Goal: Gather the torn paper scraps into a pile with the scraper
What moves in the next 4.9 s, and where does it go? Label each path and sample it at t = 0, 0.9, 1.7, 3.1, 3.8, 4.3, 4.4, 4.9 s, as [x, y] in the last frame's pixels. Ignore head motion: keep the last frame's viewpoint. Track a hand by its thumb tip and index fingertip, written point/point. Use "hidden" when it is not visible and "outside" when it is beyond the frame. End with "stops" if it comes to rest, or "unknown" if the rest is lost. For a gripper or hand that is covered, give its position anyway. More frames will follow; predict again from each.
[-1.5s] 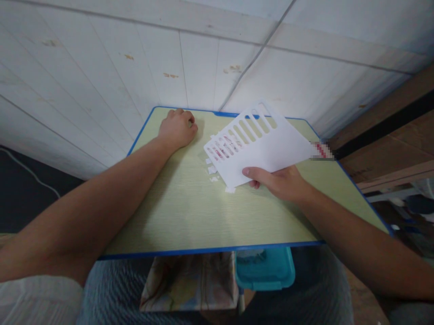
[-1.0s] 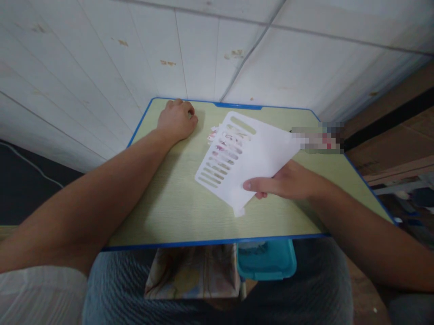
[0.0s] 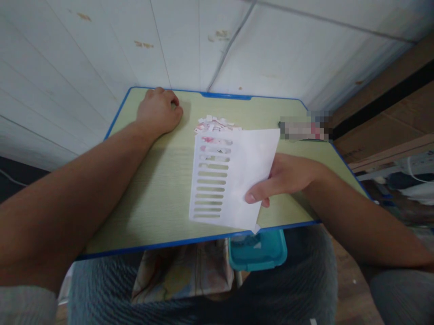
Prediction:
white slotted plastic scraper: [233, 176] [286, 97] [265, 117] [254, 125] [245, 132] [263, 112] [260, 120] [234, 147]
torn paper scraps: [215, 140] [214, 140] [207, 140] [206, 141] [210, 139] [202, 144] [203, 144] [210, 141]
right hand: [245, 206]/[245, 197] [247, 131]/[259, 145] [232, 145]/[249, 159] [225, 153]/[244, 167] [223, 165]/[239, 174] [226, 151]/[243, 166] [225, 151]/[245, 166] [227, 181]/[241, 183]

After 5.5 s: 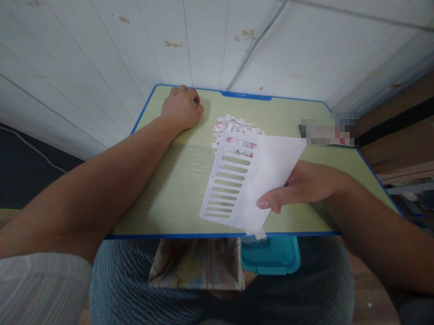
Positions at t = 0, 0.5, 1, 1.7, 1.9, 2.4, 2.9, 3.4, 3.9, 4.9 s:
white slotted plastic scraper: [249, 179] [245, 176] [248, 175] [277, 122] [273, 127] [249, 153] [238, 174] [284, 115] [272, 122] [254, 178]
torn paper scraps: [235, 137] [234, 136] [233, 135] [233, 135] [223, 139] [228, 137] [227, 138] [220, 140] [217, 143] [234, 137]
right hand: [258, 211]/[269, 210] [251, 210]/[264, 209] [255, 200]/[266, 201] [249, 151]/[266, 162] [248, 154]/[263, 165] [236, 189]/[248, 194] [230, 213]/[245, 216] [246, 143]/[261, 168] [237, 151]/[248, 168] [263, 209]/[279, 215]

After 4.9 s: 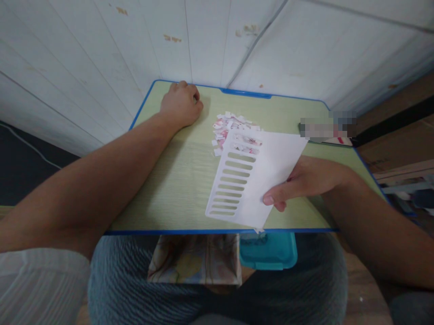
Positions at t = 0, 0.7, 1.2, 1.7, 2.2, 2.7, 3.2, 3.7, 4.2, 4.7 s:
white slotted plastic scraper: [254, 175] [257, 163] [313, 96] [299, 104] [292, 109] [287, 115] [294, 110] [291, 114] [292, 110] [298, 108]
right hand: [262, 206]/[278, 211] [263, 199]/[275, 200] [281, 128]/[293, 130] [272, 134]/[282, 139] [256, 135]/[274, 147] [254, 141]/[272, 153] [256, 140]/[272, 153] [258, 142]/[275, 151] [257, 139]/[273, 153] [256, 139]/[274, 153]

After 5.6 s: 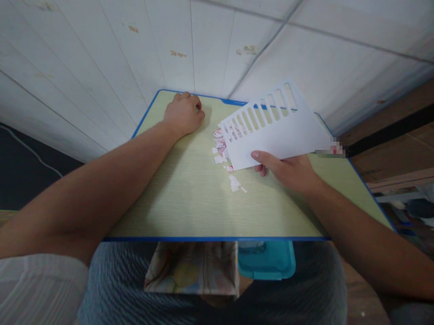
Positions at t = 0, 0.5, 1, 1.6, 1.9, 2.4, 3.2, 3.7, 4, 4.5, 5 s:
white slotted plastic scraper: [276, 131] [281, 127] [294, 122] [276, 133] [282, 131] [280, 131] [285, 126] [284, 127] [276, 133] [288, 124] [275, 133]
left hand: [211, 112]/[204, 107] [209, 114]/[205, 106] [204, 112]/[204, 109] [211, 113]/[205, 107] [212, 113]/[205, 108] [213, 117]/[207, 104] [200, 112]/[203, 109] stops
right hand: [247, 153]/[261, 167] [250, 156]/[267, 166] [264, 147]/[280, 155] [246, 160]/[265, 175] [249, 160]/[267, 174] [251, 160]/[269, 174] [257, 153]/[271, 164] [256, 155]/[268, 164] [255, 154]/[269, 161] [262, 149]/[276, 158] [250, 159]/[266, 168]

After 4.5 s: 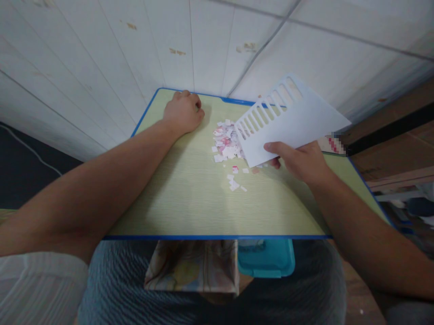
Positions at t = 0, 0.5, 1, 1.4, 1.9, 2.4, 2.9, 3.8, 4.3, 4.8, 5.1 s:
white slotted plastic scraper: [288, 123] [275, 132] [267, 140] [261, 144] [287, 124] [263, 143] [281, 132] [269, 132] [245, 160] [244, 189] [258, 140]
right hand: [261, 147]/[275, 157] [250, 157]/[265, 167] [243, 166]/[260, 175] [241, 170]/[257, 178] [251, 149]/[264, 165] [242, 172]/[259, 179] [264, 160]/[273, 150] [250, 167]/[253, 145] [244, 193]/[259, 188] [255, 215]/[273, 216] [252, 170]/[264, 171]

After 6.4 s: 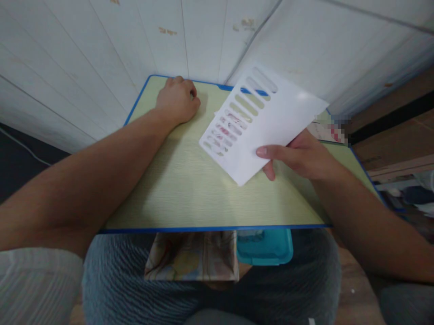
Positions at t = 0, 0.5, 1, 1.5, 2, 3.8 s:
white slotted plastic scraper: [258, 124] [255, 129] [244, 168] [246, 158] [244, 176] [289, 107]
right hand: [252, 156]/[260, 159] [249, 160]/[261, 166] [253, 194]/[271, 196] [251, 186]/[272, 191] [256, 203]/[277, 206] [264, 139]/[278, 139]

